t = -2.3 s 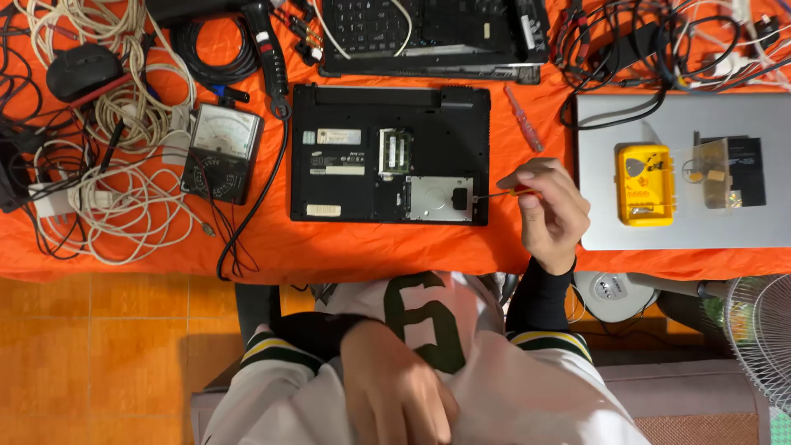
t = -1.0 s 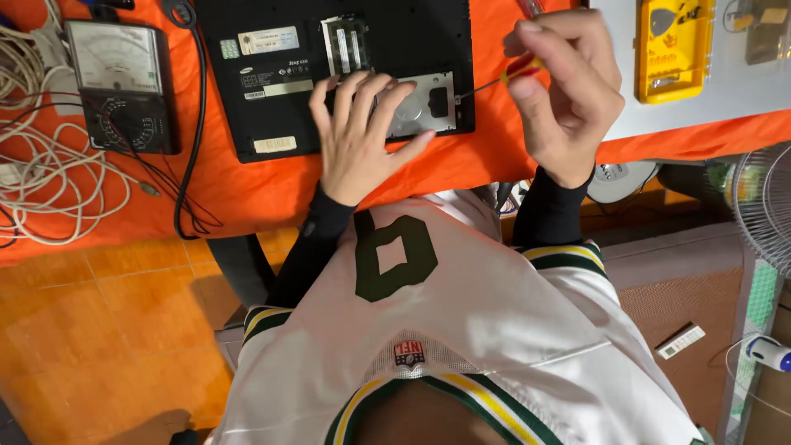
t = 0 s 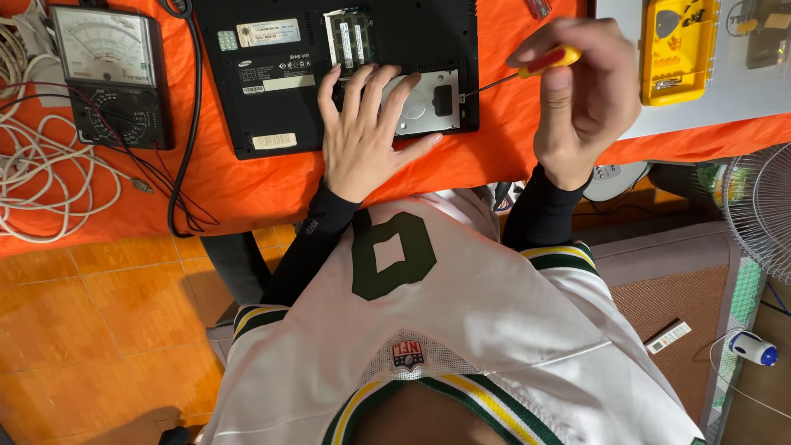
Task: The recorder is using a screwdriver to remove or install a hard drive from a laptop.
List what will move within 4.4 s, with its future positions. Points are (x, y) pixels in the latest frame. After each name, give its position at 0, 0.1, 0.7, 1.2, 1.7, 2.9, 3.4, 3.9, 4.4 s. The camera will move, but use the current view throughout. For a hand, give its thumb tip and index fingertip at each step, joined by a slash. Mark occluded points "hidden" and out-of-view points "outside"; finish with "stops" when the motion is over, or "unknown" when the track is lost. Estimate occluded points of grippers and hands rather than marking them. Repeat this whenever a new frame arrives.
yellow and red screwdriver: (529, 69) (526, 72) (532, 86) (527, 97) (525, 100) (536, 81) (536, 86) (547, 68) (546, 62)
left hand: (438, 131)/(411, 76) (439, 130)/(412, 78) (437, 141)/(409, 82) (434, 144)/(407, 84) (435, 142)/(411, 80) (441, 134)/(409, 65) (440, 136)/(408, 62) (441, 125)/(404, 51) (442, 121)/(403, 44)
right hand: (544, 67)/(560, 34) (535, 70)/(553, 37) (524, 82)/(548, 60) (506, 99)/(537, 78) (507, 98)/(536, 82) (535, 85)/(564, 50) (544, 89)/(570, 61) (540, 75)/(586, 29) (550, 71)/(598, 21)

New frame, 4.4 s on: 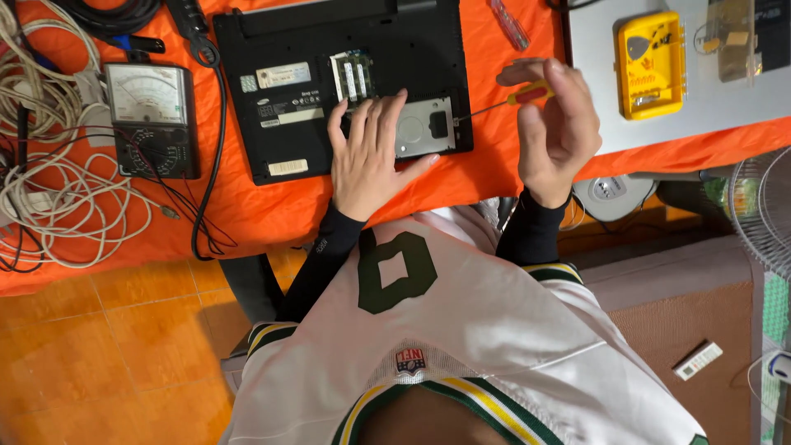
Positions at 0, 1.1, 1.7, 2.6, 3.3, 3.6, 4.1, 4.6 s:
yellow and red screwdriver: (513, 99) (499, 125) (503, 121) (501, 116) stops
left hand: (435, 153)/(397, 91) (433, 170)/(399, 110) (436, 167)/(401, 106) stops
right hand: (518, 106)/(549, 65) (492, 129)/(517, 98) (492, 128)/(518, 98) (501, 117)/(521, 89) (483, 124)/(510, 98) (501, 119)/(519, 88) (499, 118)/(520, 93) (497, 116)/(521, 95)

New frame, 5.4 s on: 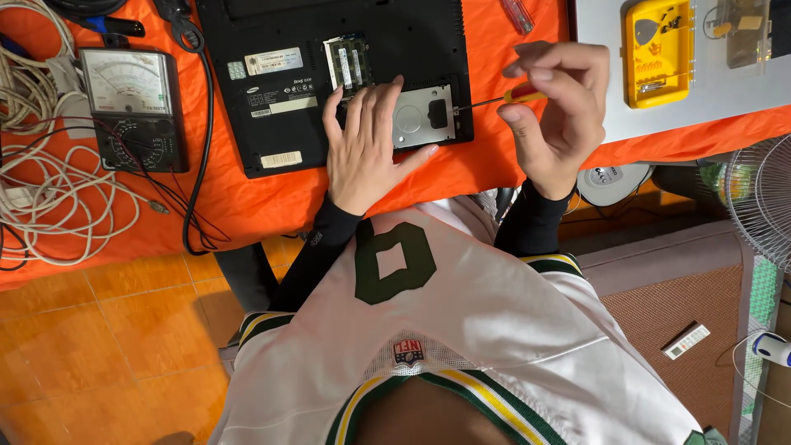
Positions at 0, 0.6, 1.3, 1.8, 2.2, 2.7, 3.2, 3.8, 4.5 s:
yellow and red screwdriver: (509, 98) (523, 102) (512, 113) (519, 119) (515, 121) (518, 120) (519, 123) (518, 122) (512, 119)
left hand: (436, 142)/(393, 79) (438, 149)/(397, 81) (435, 157)/(390, 87) stops
right hand: (506, 101)/(539, 67) (504, 116)/(543, 91) (506, 117)/(551, 91) (507, 122)/(550, 100) (511, 124)/(544, 95) (519, 123)/(548, 97) (519, 128)/(546, 103) (509, 125)/(543, 103) (508, 118)/(535, 98)

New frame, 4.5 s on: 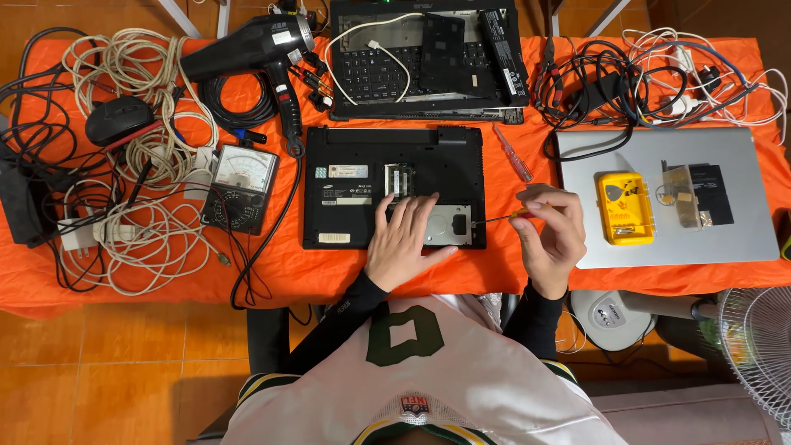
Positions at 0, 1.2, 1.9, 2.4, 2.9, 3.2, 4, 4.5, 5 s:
yellow and red screwdriver: (514, 215) (517, 219) (512, 221) (512, 220) (512, 200) (511, 199) (523, 208) (531, 209) (585, 210)
right hand: (511, 215)/(529, 202) (512, 221)/(524, 205) (503, 225)/(521, 206) (506, 222)/(526, 205) (503, 202)/(523, 182) (512, 204)/(529, 175) (526, 210)/(548, 188) (539, 210)/(563, 191) (599, 212)/(634, 199)

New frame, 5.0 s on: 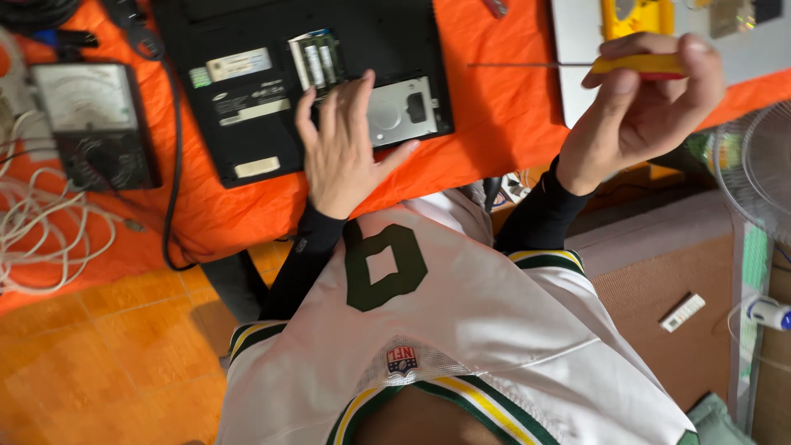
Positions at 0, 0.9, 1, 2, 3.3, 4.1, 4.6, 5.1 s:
yellow and red screwdriver: (596, 66) outside outside (780, 92) (368, 81) (358, 84) (330, 89) (318, 70)
left hand: (415, 137)/(362, 73) (432, 127)/(384, 63) (431, 128)/(383, 64) (429, 129)/(381, 68) (342, 163)/(272, 82) stops
right hand: (616, 65)/(678, 36) outside outside outside (372, 79)/(383, 43) (359, 82)/(368, 44) (328, 88)/(318, 45) (300, 72)/(302, 47)

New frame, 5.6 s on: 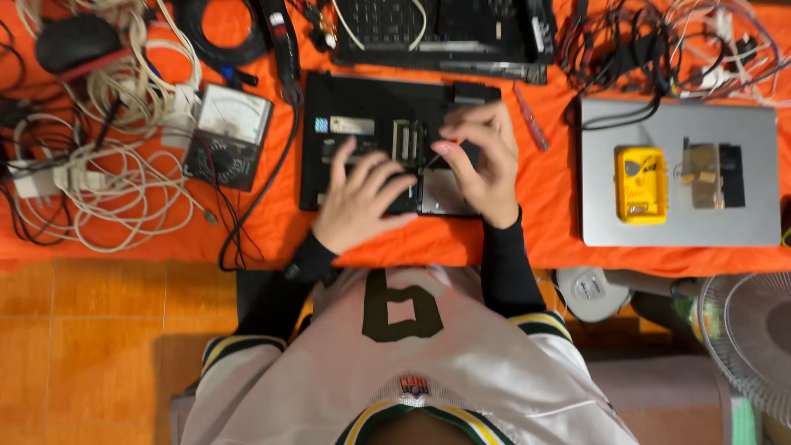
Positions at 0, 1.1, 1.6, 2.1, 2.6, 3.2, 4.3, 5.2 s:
left hand: (414, 213)/(407, 177) (416, 218)/(413, 196) stops
right hand: (435, 149)/(447, 135) (448, 162)/(454, 149) (450, 159)/(454, 138) (452, 158)/(455, 136) (448, 158)/(459, 129) (450, 156)/(459, 130) (448, 153)/(471, 118) (455, 160)/(465, 131)

